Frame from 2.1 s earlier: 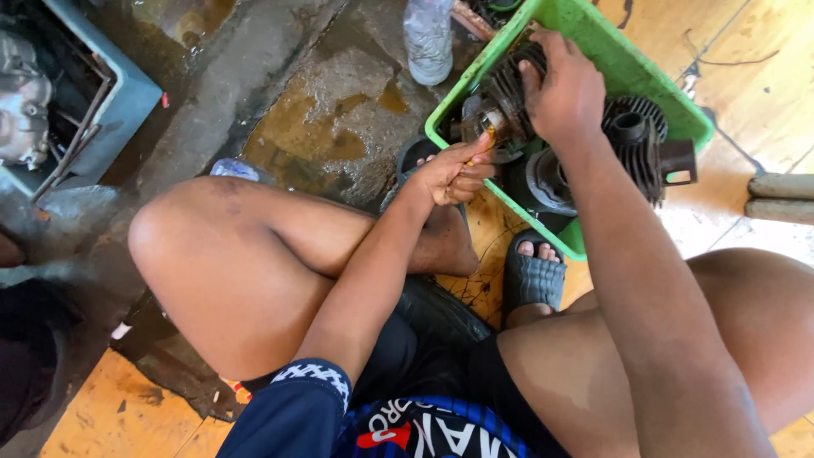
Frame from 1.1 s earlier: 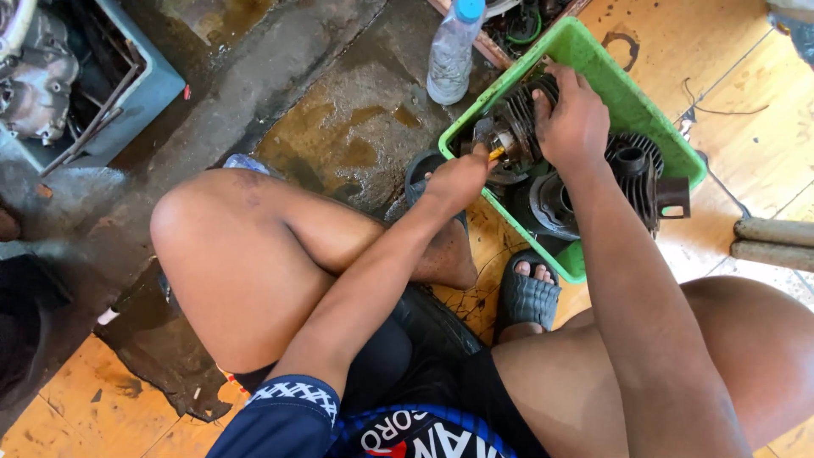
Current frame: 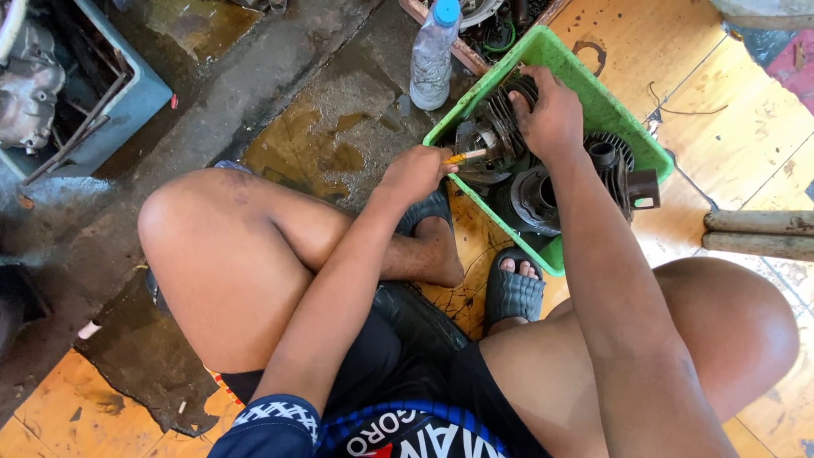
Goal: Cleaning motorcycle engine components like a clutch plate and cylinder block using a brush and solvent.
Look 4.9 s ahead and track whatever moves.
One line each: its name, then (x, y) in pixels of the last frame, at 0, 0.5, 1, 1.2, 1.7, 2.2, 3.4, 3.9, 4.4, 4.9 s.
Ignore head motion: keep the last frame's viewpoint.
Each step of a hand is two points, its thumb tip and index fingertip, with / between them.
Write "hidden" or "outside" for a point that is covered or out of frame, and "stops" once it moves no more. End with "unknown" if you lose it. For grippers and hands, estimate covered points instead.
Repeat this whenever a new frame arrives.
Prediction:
paintbrush with orange-yellow handle: (455, 159) (436, 127) (467, 142) (465, 153) (461, 145) (463, 151) (466, 150) (460, 146) (455, 150) (450, 137)
dark finned cylinder block: (499, 127) (500, 125) (511, 115) stops
left hand: (454, 171)/(444, 178) (436, 137)/(425, 151) (467, 145)/(447, 170) (458, 150)/(446, 179) (457, 153)/(450, 177) (461, 146)/(450, 167) (461, 146)/(450, 166) (461, 147)/(449, 164) (450, 150)/(437, 172) (458, 143)/(461, 131)

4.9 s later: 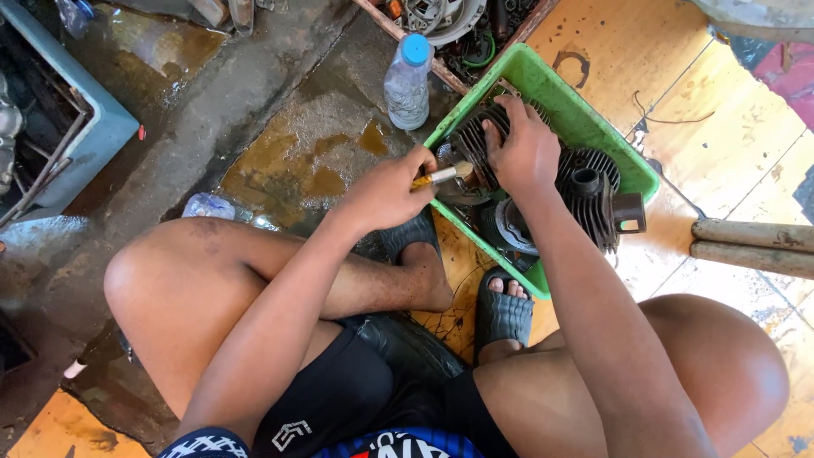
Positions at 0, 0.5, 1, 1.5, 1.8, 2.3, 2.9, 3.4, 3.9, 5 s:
paintbrush with orange-yellow handle: (422, 182) (424, 185) (417, 186) (419, 181) (416, 184) (407, 176) (405, 175) (395, 176) (432, 165) (493, 168)
dark finned cylinder block: (482, 145) (481, 144) (484, 145) (483, 146) (482, 147) (481, 148) (481, 145) (480, 146) (487, 152) (505, 137)
left hand: (430, 190)/(434, 173) (439, 176)/(444, 180) (457, 173)/(450, 165) (459, 172)/(458, 170) (462, 172)/(455, 174) (463, 175)/(453, 182) (454, 175)/(446, 181) (446, 185)/(436, 190) (439, 146)/(438, 146) (485, 161)/(490, 133)
right hand: (489, 120)/(500, 100) (488, 119)/(500, 101) (490, 120)/(502, 101) (489, 120)/(501, 100) (490, 121)/(501, 100) (489, 124)/(500, 103) (486, 122)/(499, 103) (487, 123)/(499, 102) (510, 117)/(511, 106) (479, 183)/(494, 165)

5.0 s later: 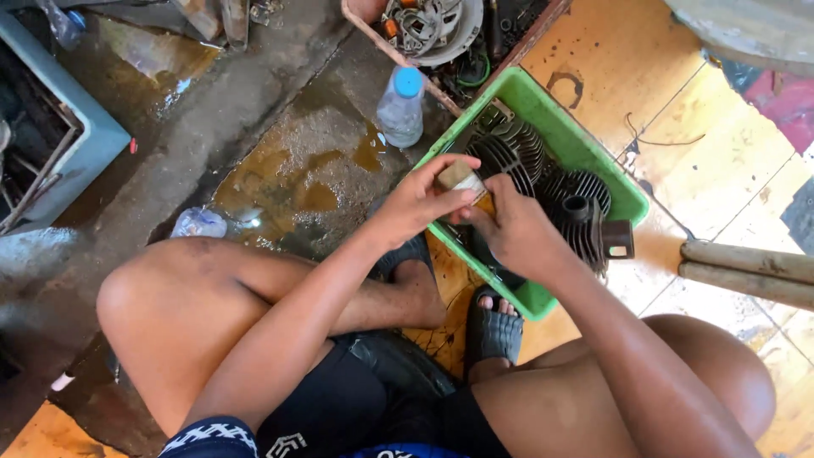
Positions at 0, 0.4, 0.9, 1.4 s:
paintbrush with orange-yellow handle: (478, 197) (452, 206) stops
left hand: (469, 192)/(475, 162) (452, 176)/(462, 194) (447, 165)/(446, 206) (435, 167)/(458, 186)
right hand: (464, 212)/(479, 194) (438, 219)/(455, 200) (434, 222)/(456, 206) (437, 225)/(462, 212)

